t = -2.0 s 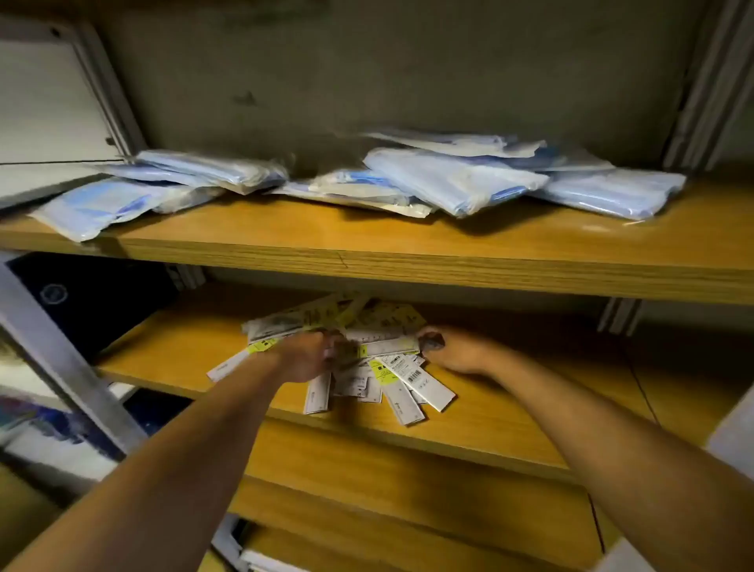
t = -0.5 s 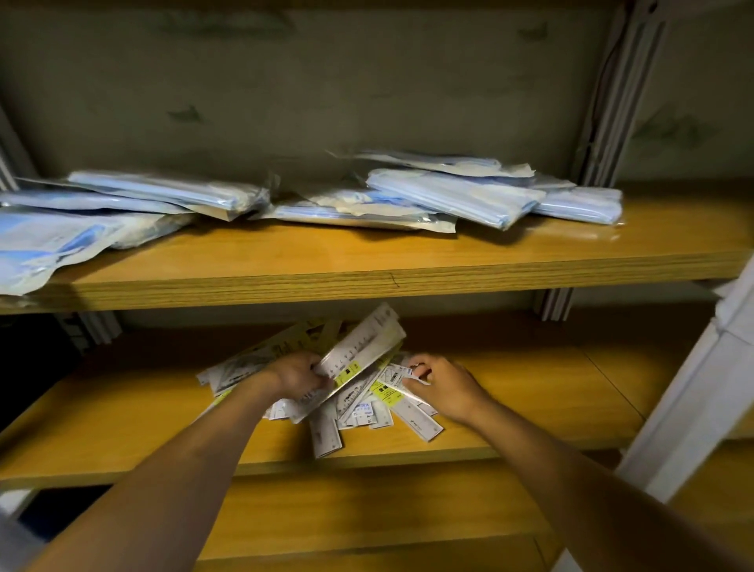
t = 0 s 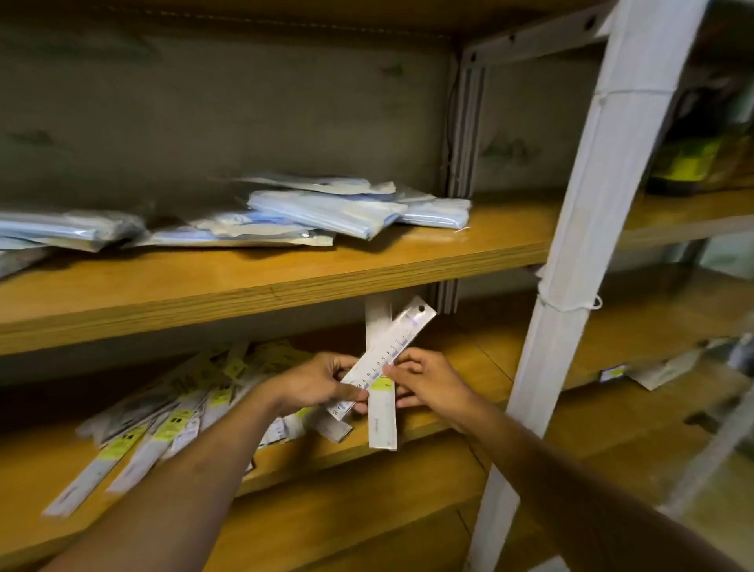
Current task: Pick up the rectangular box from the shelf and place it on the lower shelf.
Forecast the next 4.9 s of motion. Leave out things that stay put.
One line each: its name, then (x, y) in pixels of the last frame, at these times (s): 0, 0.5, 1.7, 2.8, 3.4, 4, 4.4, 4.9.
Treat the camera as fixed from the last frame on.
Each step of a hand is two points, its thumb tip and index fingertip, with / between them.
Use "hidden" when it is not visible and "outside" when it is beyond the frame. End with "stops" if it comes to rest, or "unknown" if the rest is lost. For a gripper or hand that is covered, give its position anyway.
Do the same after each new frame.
short white packaged ruler: (382, 359) (547, 372) (664, 308) (661, 306) (679, 309) (679, 309) hidden hidden
long packaged ruler with yellow label: (382, 375) (590, 394) (740, 317) (661, 297) (651, 311) stops
left hand: (365, 395)/(375, 379) (542, 418)/(547, 402) (661, 313)/(658, 310) (653, 307)/(637, 305) (640, 306)/(621, 298) (653, 369)/(637, 364) (556, 509)/(521, 481) (391, 564)/(365, 533)
right hand: (386, 369)/(383, 364) (596, 401)/(594, 392) (748, 317)/(748, 315) (669, 293)/(659, 288) (660, 289)/(641, 280) (680, 357)/(641, 345) (634, 437)/(587, 420) (472, 436)/(439, 416)

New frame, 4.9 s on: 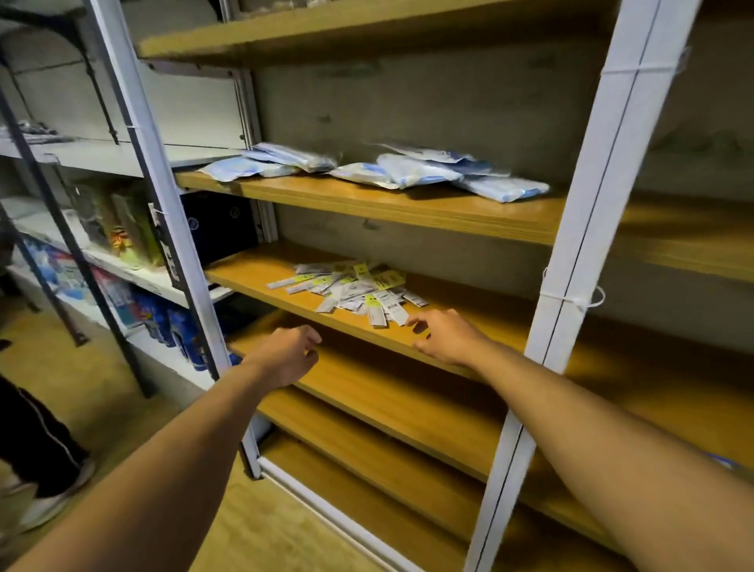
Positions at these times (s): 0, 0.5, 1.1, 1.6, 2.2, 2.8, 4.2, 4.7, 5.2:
yellow-topped set square packet: hidden (378, 279) (370, 278) (363, 261) (457, 302) (659, 411) outside outside outside
long packaged ruler with barcode: hidden hidden (398, 317) (426, 294) (498, 333) outside outside outside outside
left hand: (317, 350)/(321, 336) (325, 306)/(330, 304) (357, 291)/(355, 280) (359, 275)/(369, 261) (443, 325)/(465, 317) (639, 432)/(663, 428) outside outside outside
right hand: (410, 341)/(401, 320) (392, 304)/(391, 296) (378, 301)/(395, 296) (411, 289)/(420, 286) (467, 333)/(478, 319) (703, 474)/(730, 466) outside outside outside

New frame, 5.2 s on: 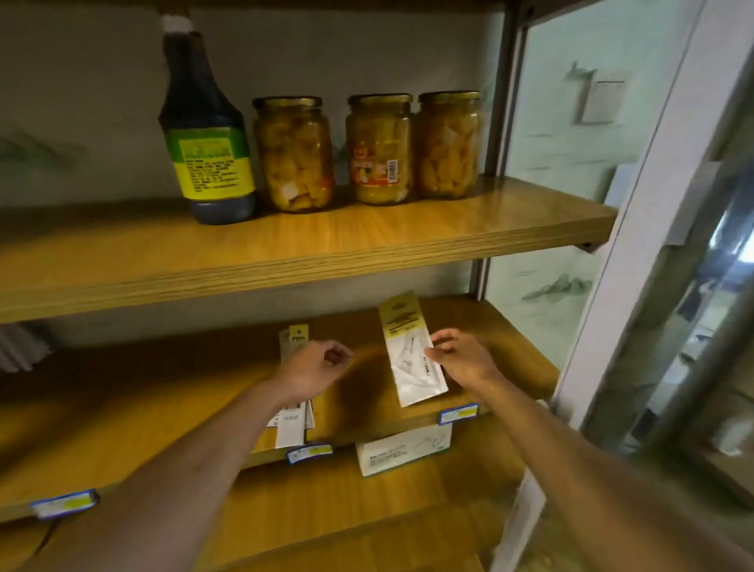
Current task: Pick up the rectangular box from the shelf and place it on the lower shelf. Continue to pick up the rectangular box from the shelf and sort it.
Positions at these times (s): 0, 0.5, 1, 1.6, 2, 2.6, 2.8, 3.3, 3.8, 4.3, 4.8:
yellow-topped set square packet: (411, 350) (443, 361) stops
left hand: (351, 361)/(355, 354) (242, 378)/(251, 373) outside outside outside outside outside outside outside outside outside
right hand: (424, 352)/(430, 342) (380, 340)/(380, 330) outside outside outside outside outside outside outside outside outside

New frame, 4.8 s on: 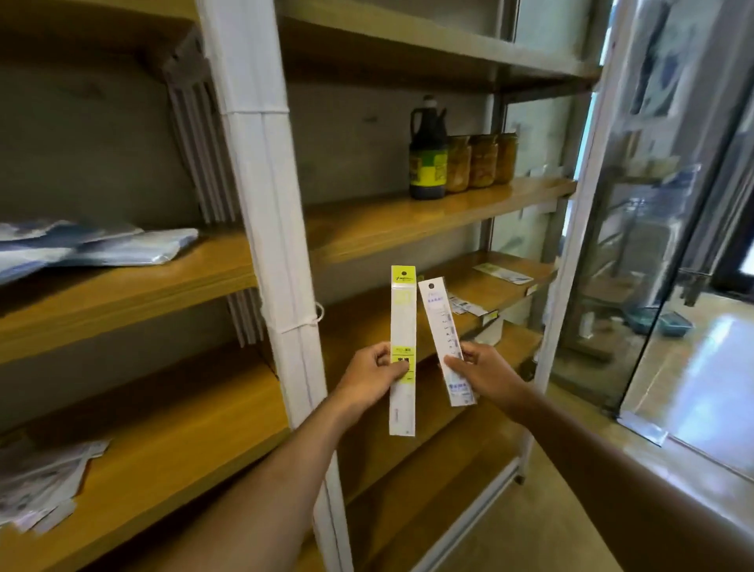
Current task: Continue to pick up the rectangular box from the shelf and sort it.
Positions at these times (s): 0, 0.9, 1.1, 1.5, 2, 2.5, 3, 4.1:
long packaged ruler with yellow label: (403, 351) (449, 288) (446, 289) (452, 288) (473, 283) (473, 283) hidden hidden
short white packaged ruler: (447, 342) (488, 278) (477, 272) (465, 276) (479, 275) (495, 273) hidden hidden
left hand: (410, 359)/(407, 343) (450, 285)/(441, 280) (448, 287)/(438, 282) (435, 286)/(426, 294) (422, 307)/(407, 300) (365, 385)/(354, 378) outside outside
right hand: (445, 356)/(441, 350) (489, 283)/(484, 283) (478, 278)/(473, 280) (458, 283)/(452, 281) (445, 286)/(433, 281) (413, 330)/(391, 328) (292, 485)/(248, 477) outside

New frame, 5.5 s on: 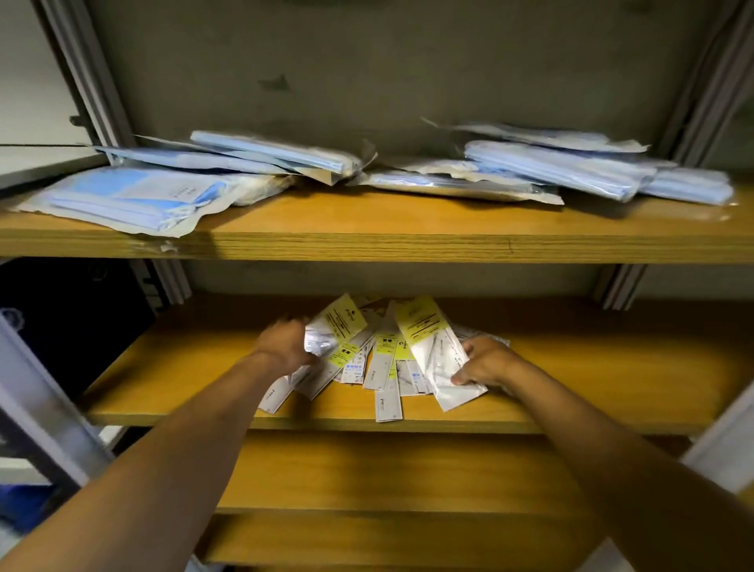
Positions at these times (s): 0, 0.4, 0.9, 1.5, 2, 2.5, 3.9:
yellow-topped set square packet: (323, 335) (380, 320) (629, 362) outside outside outside outside
yellow-topped set square packet: (438, 353) (498, 322) (714, 386) outside outside outside outside
left hand: (320, 358)/(309, 322) (373, 336)/(371, 324) (616, 386)/(623, 370) outside outside outside outside
right hand: (452, 384)/(456, 362) (498, 355)/(496, 332) (721, 419)/(717, 416) outside outside outside outside

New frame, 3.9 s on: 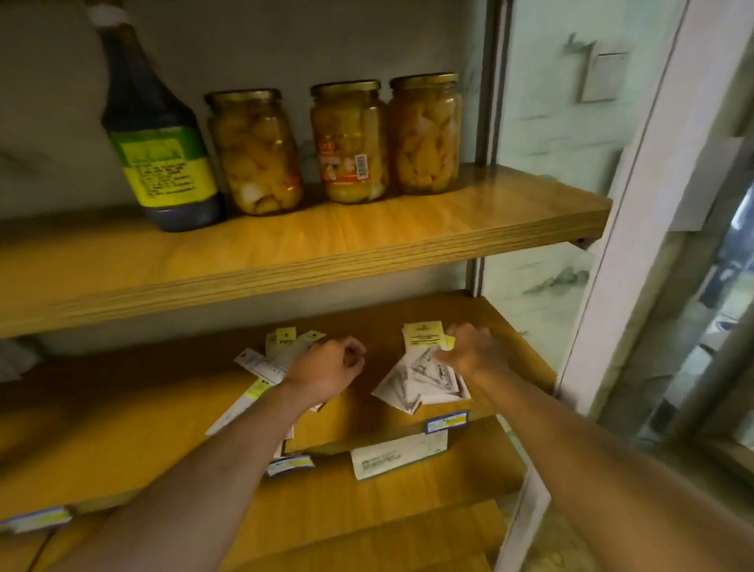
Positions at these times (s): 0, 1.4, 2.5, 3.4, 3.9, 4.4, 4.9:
left hand: (363, 355)/(364, 353) outside outside outside outside outside outside
right hand: (432, 350)/(447, 336) outside outside outside outside outside outside

